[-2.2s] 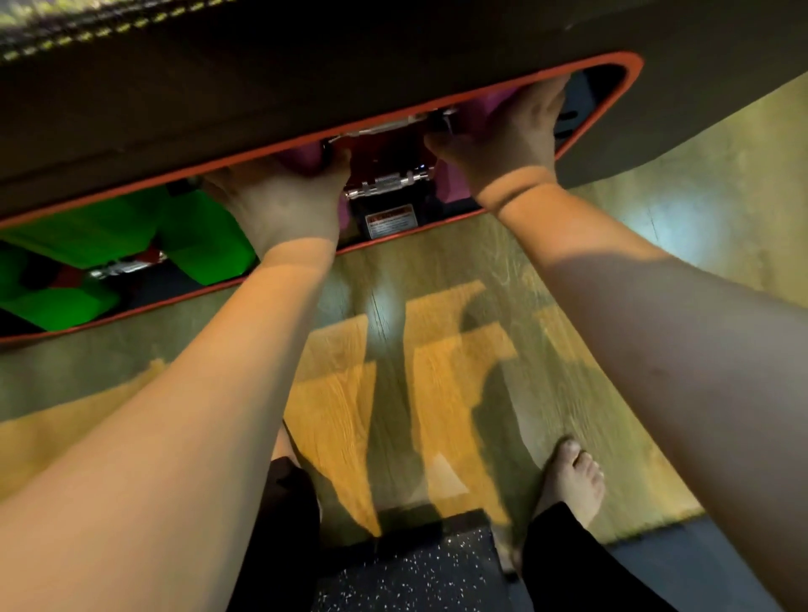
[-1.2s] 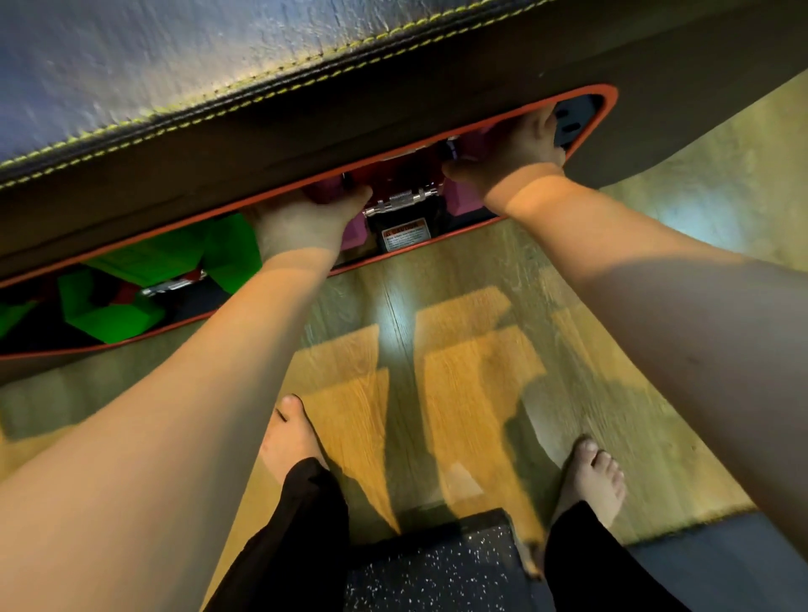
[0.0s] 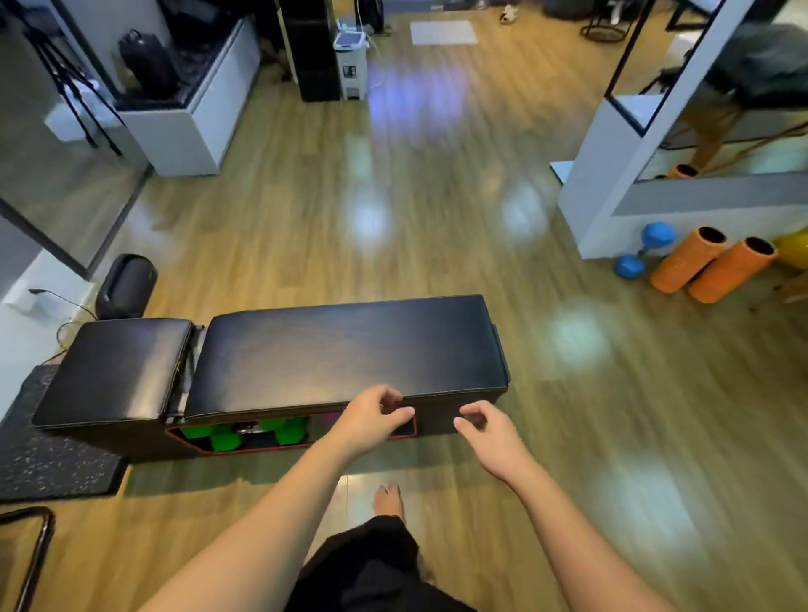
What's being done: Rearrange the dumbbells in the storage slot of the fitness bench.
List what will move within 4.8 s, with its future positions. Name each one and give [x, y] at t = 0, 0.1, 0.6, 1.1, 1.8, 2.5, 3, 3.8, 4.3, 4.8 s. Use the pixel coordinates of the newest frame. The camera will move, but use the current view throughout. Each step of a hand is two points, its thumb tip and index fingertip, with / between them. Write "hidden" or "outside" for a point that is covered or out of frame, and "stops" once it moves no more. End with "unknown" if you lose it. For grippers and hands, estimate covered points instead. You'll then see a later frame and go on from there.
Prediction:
left hand: [412, 410]/[403, 402] [430, 392]/[419, 386] [521, 311]/[510, 312] [563, 269]/[552, 275] [526, 206]/[519, 216] [459, 199]/[455, 209] [439, 170]/[434, 183] [363, 183]/[364, 196] [348, 214]/[351, 221] [346, 229]/[348, 230]
right hand: [454, 422]/[457, 414] [470, 402]/[473, 396] [543, 318]/[544, 317] [596, 273]/[595, 273] [554, 195]/[548, 197] [469, 171]/[464, 174] [442, 156]/[437, 161] [367, 165]/[364, 169] [336, 190]/[334, 196] [321, 221]/[320, 227]

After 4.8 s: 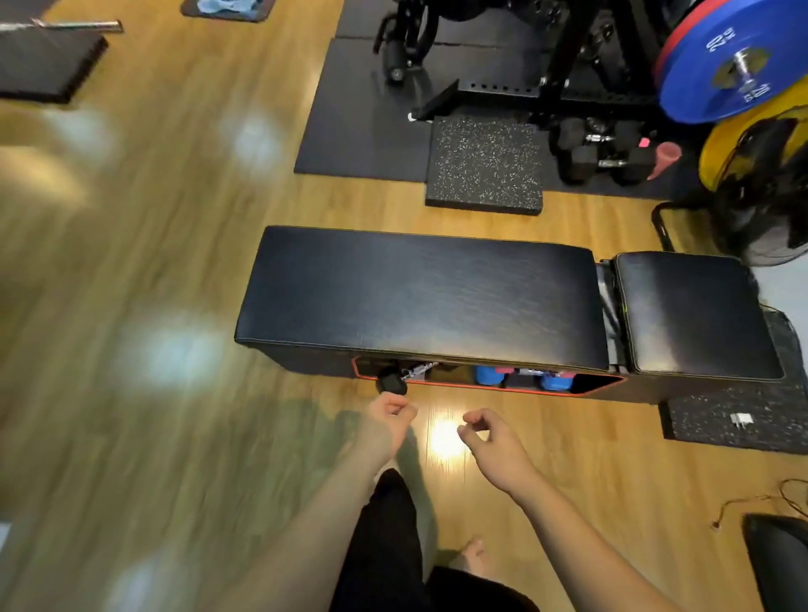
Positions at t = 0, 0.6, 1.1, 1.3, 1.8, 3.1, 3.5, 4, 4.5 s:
left hand: [414, 408]/[411, 405] [399, 389]/[386, 378] [405, 399]/[389, 373] [401, 398]/[384, 371] [400, 369]/[387, 348] [406, 368]/[377, 354] [401, 358]/[364, 341] [403, 350]/[367, 333] [406, 361]/[371, 350]
right hand: [461, 429]/[462, 424] [442, 386]/[447, 381] [438, 365]/[450, 364] [437, 367]/[452, 362] [425, 368]/[455, 361] [423, 371]/[456, 357] [427, 366]/[468, 350] [429, 356]/[464, 347] [435, 368]/[454, 363]

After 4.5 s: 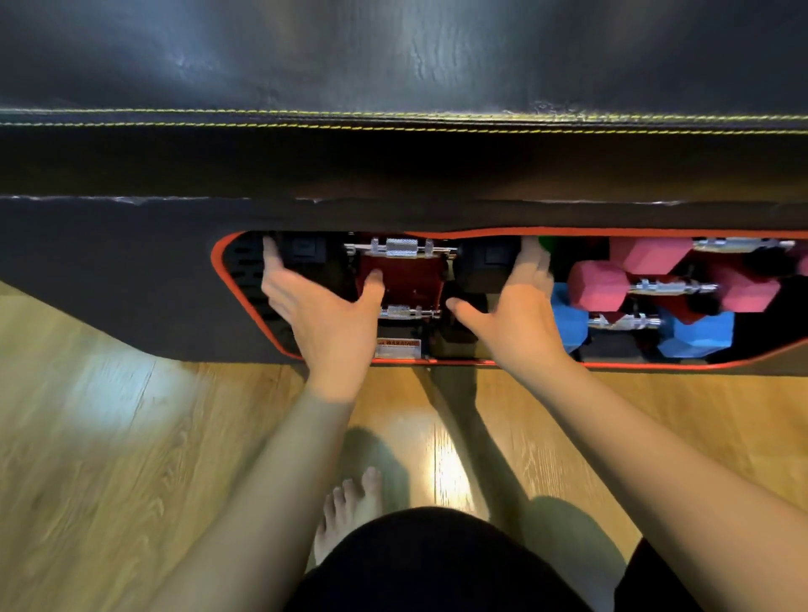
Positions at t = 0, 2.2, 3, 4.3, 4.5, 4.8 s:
left hand: [375, 272]/[278, 241] [712, 276]/[624, 295] [632, 314]/[580, 317] [607, 342]/[556, 324] [594, 350]/[550, 292] [596, 348]/[551, 290]
right hand: [448, 297]/[493, 286] [767, 256]/outside [705, 300]/[763, 276] [675, 336]/[731, 314] [684, 335]/[719, 319] [684, 336]/[723, 318]

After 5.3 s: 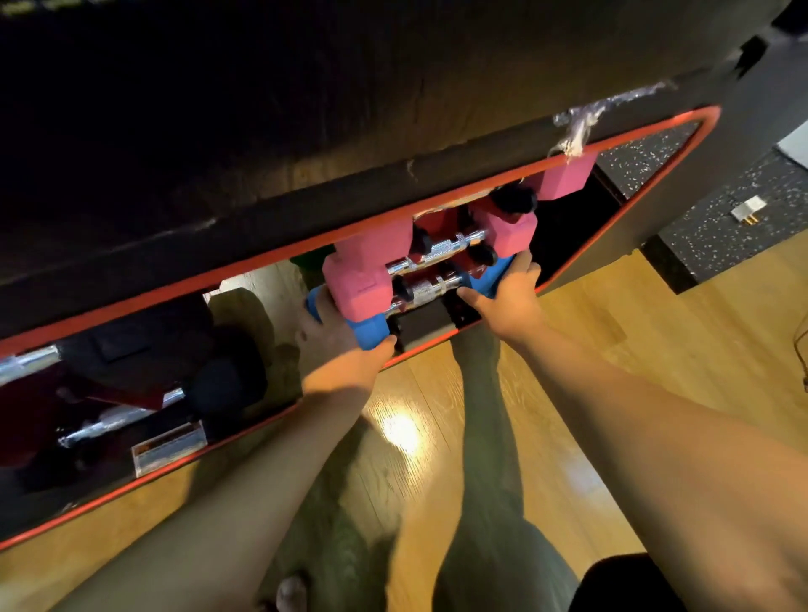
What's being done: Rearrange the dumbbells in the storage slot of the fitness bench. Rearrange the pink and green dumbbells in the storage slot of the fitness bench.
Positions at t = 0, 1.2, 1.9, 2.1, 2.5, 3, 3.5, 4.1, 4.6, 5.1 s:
blue hex dumbbell: [425, 291] [431, 291] [433, 289] [432, 290] [432, 291] [429, 290] [433, 306] stops
left hand: [392, 341]/[324, 295] [400, 343]/[327, 295] [402, 335]/[330, 295] [402, 335]/[330, 293] [398, 335]/[329, 294] [397, 338]/[326, 293] [356, 407]/[330, 367] unknown
right hand: [461, 291]/[512, 253] [468, 290]/[518, 252] [462, 295]/[529, 245] [465, 298]/[533, 242] [469, 297]/[527, 246] [464, 295]/[524, 247] [455, 318]/[488, 302] unknown

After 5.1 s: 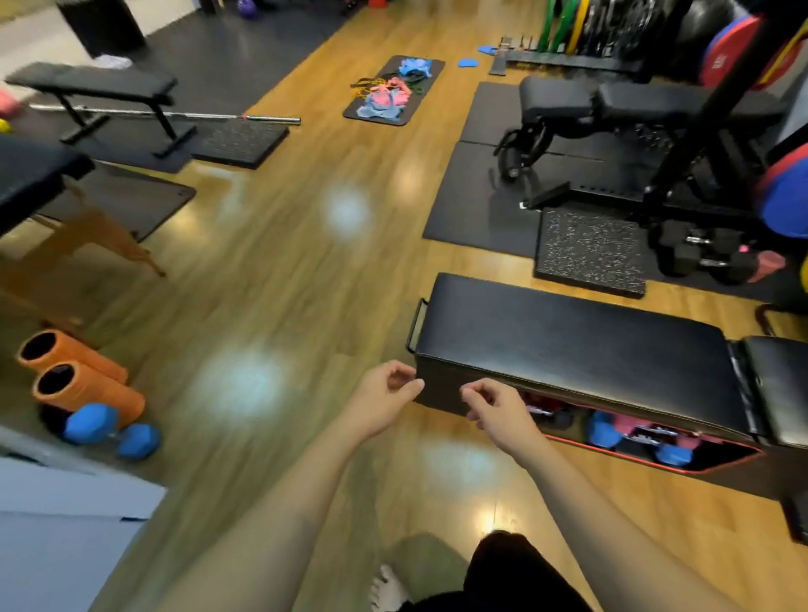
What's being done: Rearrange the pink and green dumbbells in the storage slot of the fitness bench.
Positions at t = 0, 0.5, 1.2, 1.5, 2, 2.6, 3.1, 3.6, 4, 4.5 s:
left hand: [420, 384]/[415, 379] [340, 250]/[340, 250] [308, 124]/[308, 124] [314, 97]/[316, 98] [388, 75]/[391, 79] [493, 46]/[496, 49] [552, 54]/[553, 59] [599, 87]/[598, 91] [671, 105]/[670, 108] [718, 135]/[717, 137]
right hand: [464, 391]/[459, 395] [378, 248]/[373, 256] [350, 139]/[346, 146] [353, 107]/[351, 118] [416, 102]/[412, 107] [505, 85]/[500, 91] [554, 82]/[549, 89] [585, 114]/[580, 120] [649, 135]/[641, 142] [673, 168]/[666, 170]

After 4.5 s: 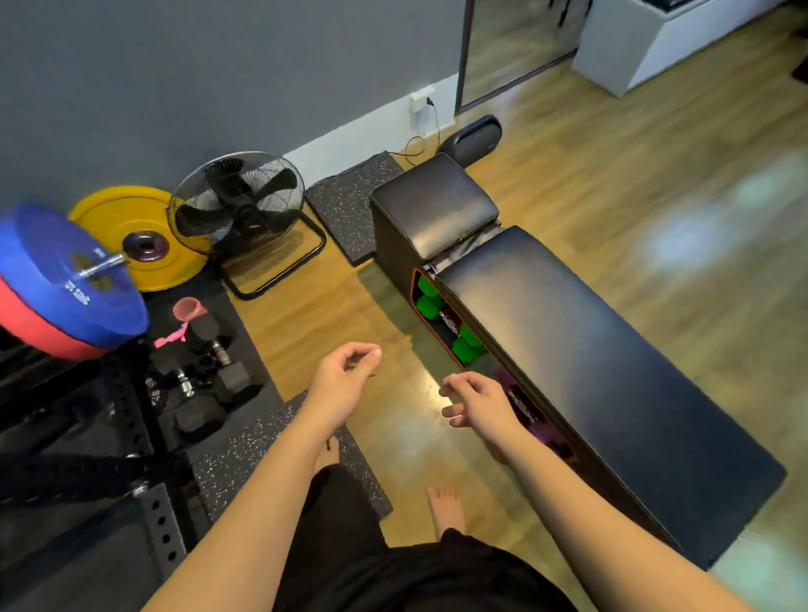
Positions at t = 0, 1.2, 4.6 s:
left hand: [378, 350]/[383, 350] [507, 398]/[497, 374] [505, 401]/[504, 384]
right hand: [450, 378]/[442, 389] [524, 430]/[560, 444] [521, 421]/[553, 421]

